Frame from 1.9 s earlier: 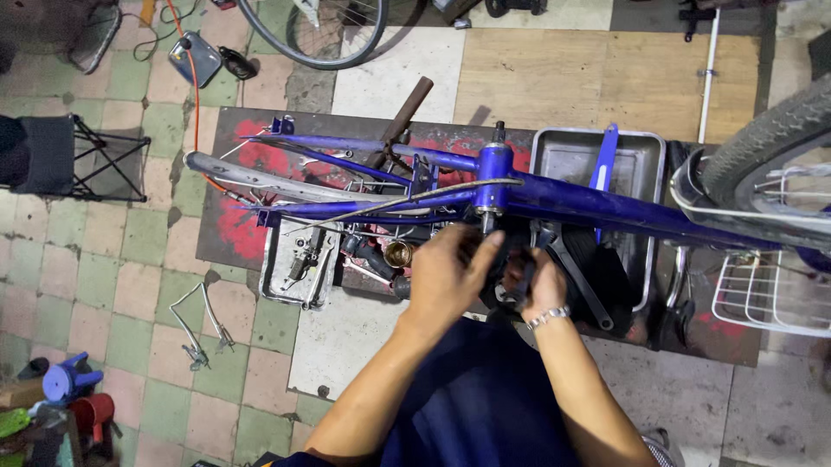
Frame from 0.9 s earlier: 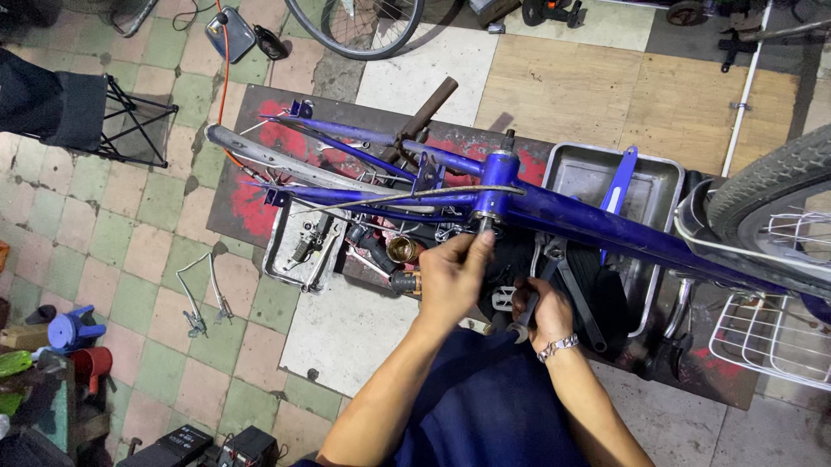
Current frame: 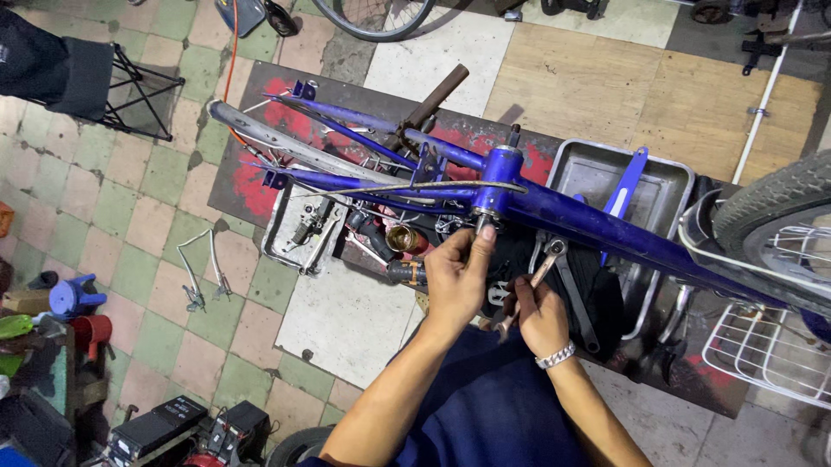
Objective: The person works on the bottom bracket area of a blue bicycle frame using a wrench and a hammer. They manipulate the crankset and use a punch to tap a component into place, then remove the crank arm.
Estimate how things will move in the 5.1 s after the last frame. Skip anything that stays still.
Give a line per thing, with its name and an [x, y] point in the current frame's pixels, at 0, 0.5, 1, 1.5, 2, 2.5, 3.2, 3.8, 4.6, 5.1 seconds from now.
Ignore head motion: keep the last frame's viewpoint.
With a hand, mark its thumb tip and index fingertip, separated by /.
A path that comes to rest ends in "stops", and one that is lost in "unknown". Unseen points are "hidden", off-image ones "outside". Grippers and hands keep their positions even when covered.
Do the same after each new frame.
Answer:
steel combination wrench: [528, 291] [544, 283] [575, 271] [568, 272] [413, 233] [438, 249] [535, 263] [577, 261] [517, 277] [488, 245]
bottom bracket spindle: [483, 224] [481, 222] [482, 234] [482, 234] [482, 234] [505, 252] [474, 241] [496, 242] [454, 245] [443, 248]
left hand: [489, 227]/[490, 252] [480, 222]/[491, 248] [438, 229]/[470, 252] [435, 239]/[446, 257] [411, 256]/[403, 216] [398, 257]/[379, 250] [466, 288]/[460, 279] [457, 300]/[454, 290] [461, 291]/[459, 287] [461, 292]/[458, 288]
right hand: [519, 278]/[510, 289] [523, 276]/[513, 270] [571, 267]/[555, 257] [551, 262]/[547, 256] [448, 250]/[445, 216] [424, 296]/[439, 269] [544, 268]/[561, 263] [633, 256]/[646, 256] [558, 294]/[576, 286] [522, 226]/[537, 211]

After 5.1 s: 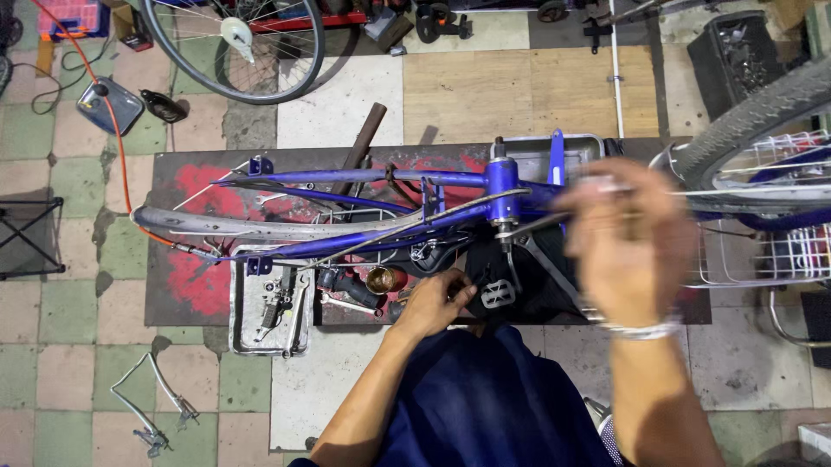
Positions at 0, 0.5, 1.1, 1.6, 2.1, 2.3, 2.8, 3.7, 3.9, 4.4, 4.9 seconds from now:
steel combination wrench: [552, 218] [515, 274] [587, 233] [508, 274] [428, 157] [430, 157] [432, 161] [434, 156] [438, 161] stops
bottom bracket spindle: [505, 236] [508, 238] [506, 148] [498, 225] [496, 227] [498, 230] [499, 228] stops
left hand: [473, 291]/[465, 290] [470, 242]/[507, 250] [564, 236]/[558, 215] [543, 312]/[534, 303] [430, 167]/[427, 150] [437, 157]/[432, 147] [441, 160]/[434, 157] [444, 156]/[440, 150] [444, 159]/[446, 149] [450, 155]/[448, 146] [445, 162]/[446, 148]
right hand: [584, 189]/[588, 174] [482, 261]/[474, 268] [551, 260]/[544, 252] [606, 249]/[604, 241] [499, 235]/[482, 255] [497, 238]/[480, 256] [499, 227]/[486, 234] [503, 237]/[488, 248] stops

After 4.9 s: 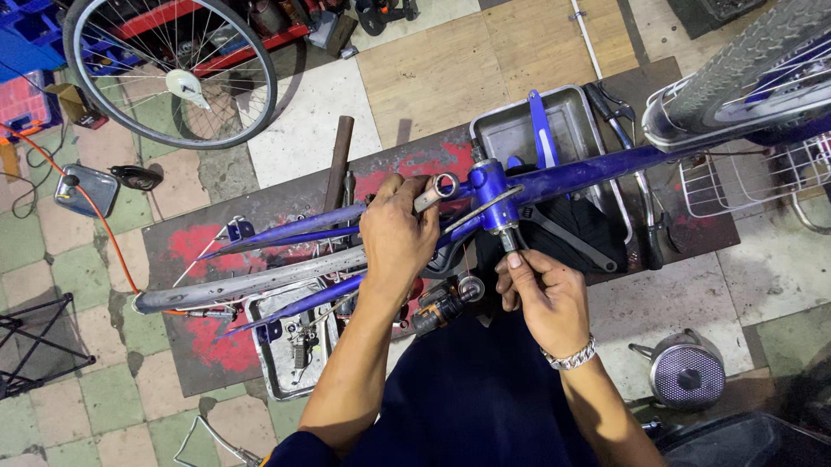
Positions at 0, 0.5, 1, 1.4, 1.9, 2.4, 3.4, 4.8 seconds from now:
steel combination wrench: [426, 200] [425, 200] [425, 199] [424, 200] [425, 200] [422, 203] [355, 293] [603, 223]
left hand: [431, 196]/[428, 180] [431, 197]/[427, 179] [432, 194]/[427, 180] [432, 197]/[427, 182] [434, 198]/[428, 184] [433, 202]/[428, 187] [357, 286]/[389, 261] [590, 236]/[580, 227]
right hand: [512, 257]/[499, 271] [522, 256]/[497, 271] [501, 255]/[515, 250] [526, 240]/[506, 265] [506, 247]/[502, 272] [505, 251]/[512, 253] [558, 249]/[526, 253] [636, 249]/[651, 219]

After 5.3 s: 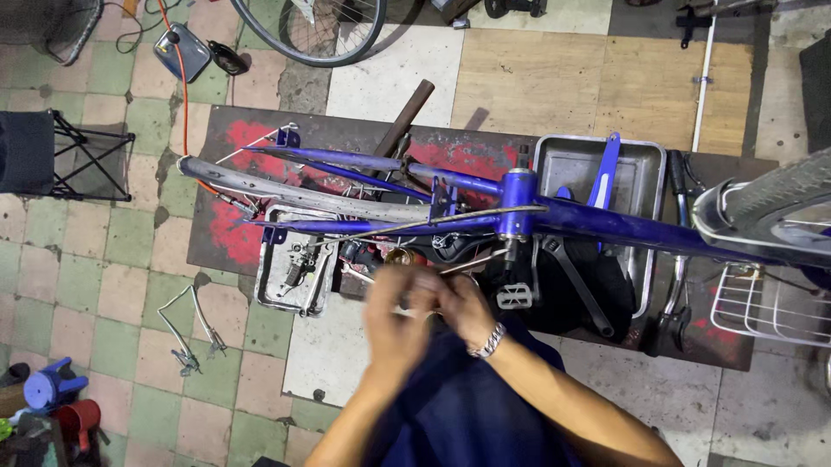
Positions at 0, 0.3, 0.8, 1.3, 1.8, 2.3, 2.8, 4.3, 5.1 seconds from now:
steel combination wrench: [457, 267] [449, 280] [532, 269] [499, 251] [590, 246] [516, 299] [477, 214] [522, 282] [529, 285]
bottom bracket spindle: [510, 253] [517, 248] [496, 250] [515, 247] [493, 249] [516, 246] [509, 240] [499, 253] [503, 242]
left hand: [429, 285]/[427, 283] [422, 252]/[464, 270] [544, 263]/[554, 278] [482, 295]/[479, 265] [555, 394]/[566, 366] [463, 265]/[499, 273] [516, 245]/[503, 233] [450, 270]/[450, 263] [511, 243]/[516, 268]
right hand: [431, 282]/[420, 273] [425, 280]/[398, 292] [558, 326]/[521, 348] [378, 322]/[379, 251] [638, 233]/[645, 233] [480, 255]/[467, 259] [568, 295]/[579, 279] [515, 302]/[518, 322] [523, 292]/[529, 308]

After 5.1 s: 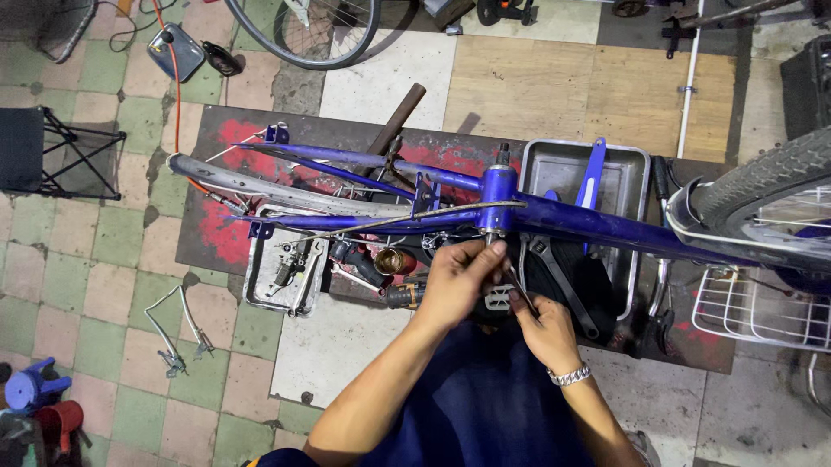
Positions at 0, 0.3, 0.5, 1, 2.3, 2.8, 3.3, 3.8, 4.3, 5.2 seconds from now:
steel combination wrench: [519, 288] [525, 290] [532, 296] [530, 285] [533, 292] [531, 289] [532, 290] [532, 291] [579, 222] [584, 221]
left hand: [501, 243]/[505, 268] [510, 256]/[494, 265] [476, 235]/[503, 257] [493, 237]/[487, 259] [505, 232]/[494, 248] [490, 233]/[509, 254] [492, 235]/[498, 257] [494, 230]/[505, 250] [495, 249]/[500, 260] [495, 251]/[498, 259]
right hand: [513, 294]/[519, 311] [522, 299]/[525, 303] [524, 297]/[529, 304] [530, 292]/[536, 295] [532, 299]/[539, 299] [530, 296]/[540, 292] [530, 297]/[538, 296] [530, 297]/[539, 296] [563, 220]/[573, 194] [535, 214]/[546, 189]

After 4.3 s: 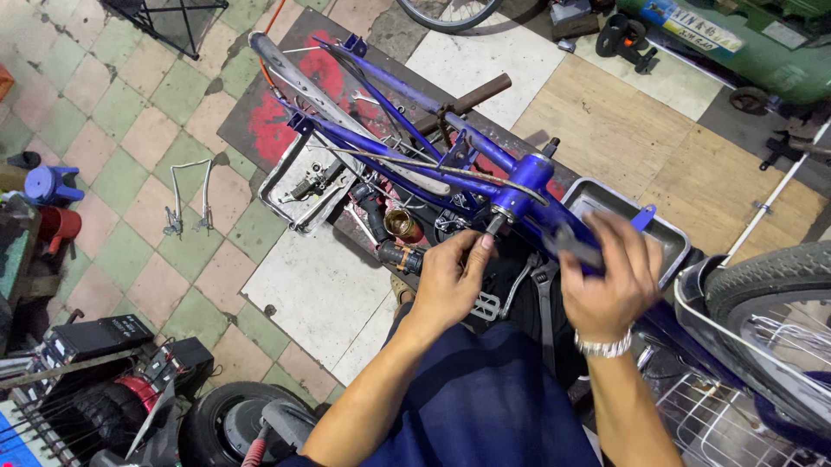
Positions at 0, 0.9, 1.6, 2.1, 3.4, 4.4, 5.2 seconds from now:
left hand: [490, 238]/[491, 253] [490, 240]/[489, 251] [491, 239]/[489, 251] [505, 227]/[492, 229] [493, 240]/[490, 244] [507, 226]/[490, 217] [493, 240]/[491, 242]
right hand: [568, 244]/[589, 222] [545, 226]/[567, 207] stops

